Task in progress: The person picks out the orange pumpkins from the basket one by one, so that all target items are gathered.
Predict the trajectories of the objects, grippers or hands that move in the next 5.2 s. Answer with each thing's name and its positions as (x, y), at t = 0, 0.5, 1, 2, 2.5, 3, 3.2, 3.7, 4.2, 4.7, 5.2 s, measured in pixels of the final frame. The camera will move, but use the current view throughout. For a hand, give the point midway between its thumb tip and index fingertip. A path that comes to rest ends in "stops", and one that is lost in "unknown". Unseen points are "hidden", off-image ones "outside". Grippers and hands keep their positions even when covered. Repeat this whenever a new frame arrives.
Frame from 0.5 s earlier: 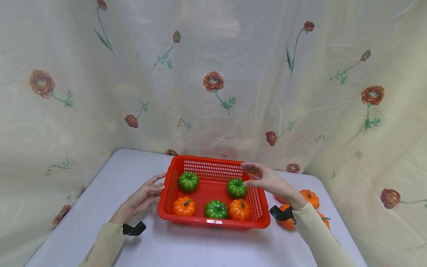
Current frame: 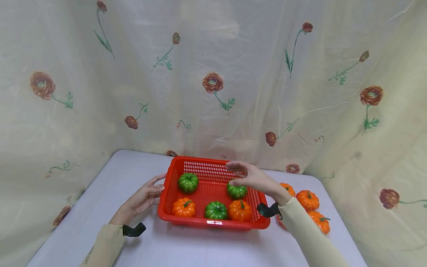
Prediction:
orange toy pumpkin: (183, 208) (183, 208) (183, 208) (183, 208) (183, 208) (183, 208) (183, 208) (184, 207) (184, 208) (186, 204) (193, 198)
right hand: (231, 171) (218, 174) (205, 180) (197, 190) (197, 193) (195, 197) (194, 199) (193, 202) (194, 202) (196, 198) (202, 192)

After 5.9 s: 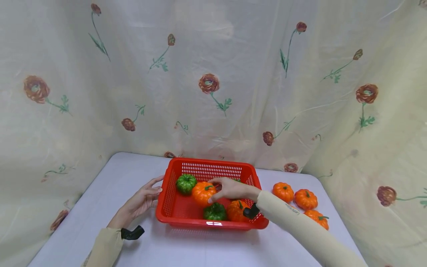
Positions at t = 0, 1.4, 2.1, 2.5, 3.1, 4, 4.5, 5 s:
orange toy pumpkin: (204, 194) (236, 194) (252, 201) (262, 203) (285, 206) (320, 203) (329, 202) (335, 201)
right hand: (213, 188) (243, 189) (259, 194) (269, 196) (291, 200) (322, 200) (330, 199) (337, 199)

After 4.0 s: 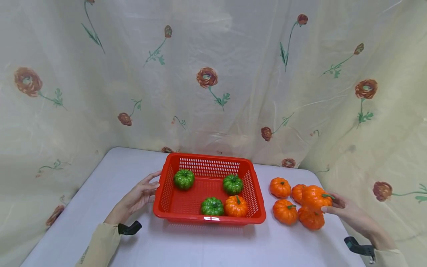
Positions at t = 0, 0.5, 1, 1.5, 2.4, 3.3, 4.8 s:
orange toy pumpkin: (316, 199) (326, 198) (331, 197) (331, 199) (326, 201) stops
right hand: (318, 195) (326, 195) (333, 194) (334, 197) (327, 198) (325, 199) (327, 181)

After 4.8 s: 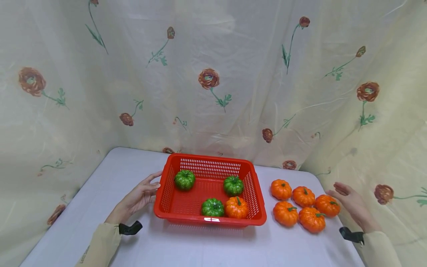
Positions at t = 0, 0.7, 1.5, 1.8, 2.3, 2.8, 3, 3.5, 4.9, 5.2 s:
right hand: (328, 183) (310, 177) (287, 176) (278, 178) (266, 182) (254, 186) (249, 189) (245, 193) (240, 202) (239, 203)

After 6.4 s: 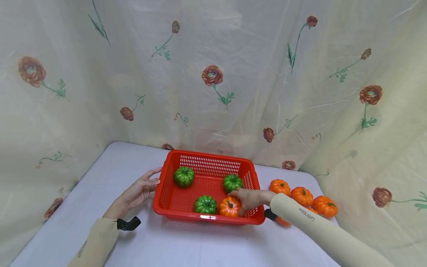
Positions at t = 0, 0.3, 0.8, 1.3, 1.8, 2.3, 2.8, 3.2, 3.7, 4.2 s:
orange toy pumpkin: (230, 207) (231, 207) (230, 207) (231, 203) (234, 199) (238, 195) (244, 193) (254, 196) (272, 200) (299, 209)
right hand: (236, 201) (236, 202) (236, 201) (236, 197) (239, 193) (244, 189) (250, 187) (258, 190) (276, 194) (302, 202)

